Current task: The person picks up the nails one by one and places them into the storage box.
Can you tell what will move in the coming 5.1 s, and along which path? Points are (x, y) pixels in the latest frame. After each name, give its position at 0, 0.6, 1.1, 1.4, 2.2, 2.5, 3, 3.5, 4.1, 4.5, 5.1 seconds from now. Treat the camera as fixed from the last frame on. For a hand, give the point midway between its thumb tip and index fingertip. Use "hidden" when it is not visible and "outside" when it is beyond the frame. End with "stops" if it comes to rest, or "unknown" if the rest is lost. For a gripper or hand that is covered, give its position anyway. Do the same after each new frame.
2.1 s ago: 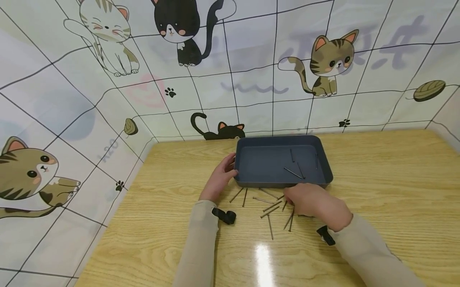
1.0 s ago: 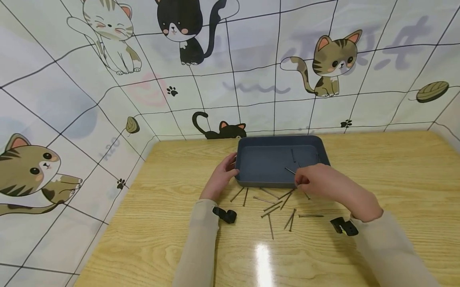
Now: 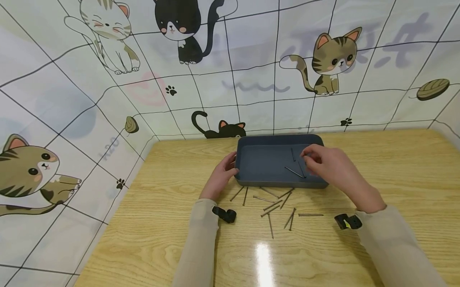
long metal nail: (311, 214) (311, 214) (311, 214) (311, 214) (311, 214) (311, 214) (311, 214) (311, 214) (311, 214) (311, 214) (301, 214)
right hand: (305, 159) (307, 164) (307, 169) (307, 173) (306, 174) (306, 174) (306, 170) (303, 173) (298, 190) (302, 205) (306, 214)

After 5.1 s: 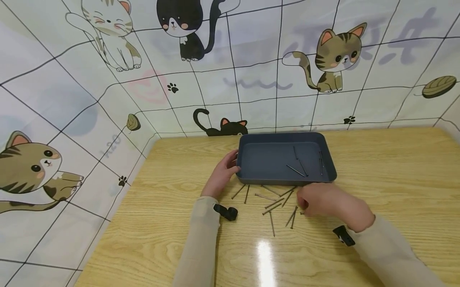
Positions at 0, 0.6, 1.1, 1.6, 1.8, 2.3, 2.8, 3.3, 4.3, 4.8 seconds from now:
long metal nail: (303, 213) (301, 207) (299, 202) (297, 196) (294, 187) (299, 169) (302, 165) (299, 163) (292, 160) (292, 161)
right hand: (308, 213) (310, 209) (301, 203) (298, 189) (296, 182) (300, 165) (305, 159) (302, 163) (298, 170) (298, 172)

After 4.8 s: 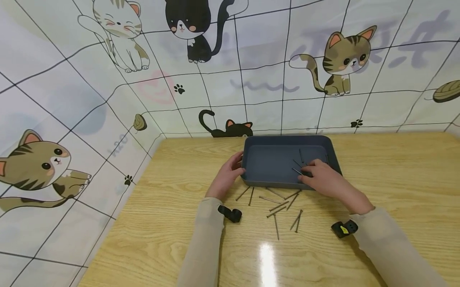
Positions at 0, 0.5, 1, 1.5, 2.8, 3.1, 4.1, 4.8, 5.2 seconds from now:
long metal nail: (299, 222) (299, 222) (299, 222) (299, 222) (293, 223) (290, 222) hidden (299, 166) (296, 168)
right hand: (304, 175) (303, 171) (297, 176) (292, 197) (301, 219) (299, 220) (291, 185) (303, 164) (300, 169)

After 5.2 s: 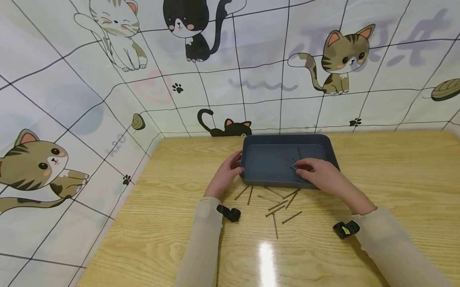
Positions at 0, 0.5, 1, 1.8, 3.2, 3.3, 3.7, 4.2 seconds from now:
right hand: (299, 168) (299, 174) (300, 176) (299, 172) (287, 202) (287, 202) (290, 208) (291, 210)

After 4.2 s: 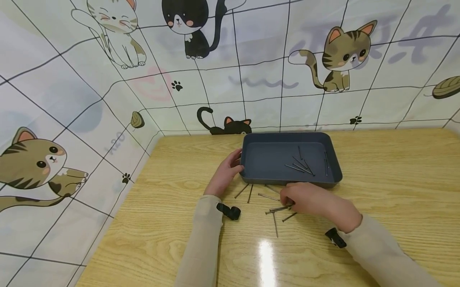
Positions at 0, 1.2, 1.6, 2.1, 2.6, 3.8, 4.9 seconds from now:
long metal nail: (290, 205) hidden hidden hidden (298, 204) (298, 155) (288, 161)
right hand: (292, 208) (293, 207) (294, 207) (294, 207) (295, 200) (298, 147) (294, 163)

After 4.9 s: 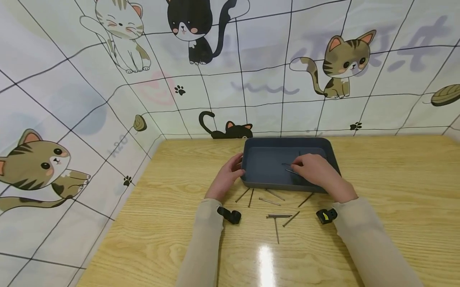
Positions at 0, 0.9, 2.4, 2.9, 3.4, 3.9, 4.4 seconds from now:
long metal nail: (289, 165) (293, 173) (288, 180) stops
right hand: (295, 167) (298, 174) (296, 199) (302, 202) (301, 205) (302, 204) (305, 202)

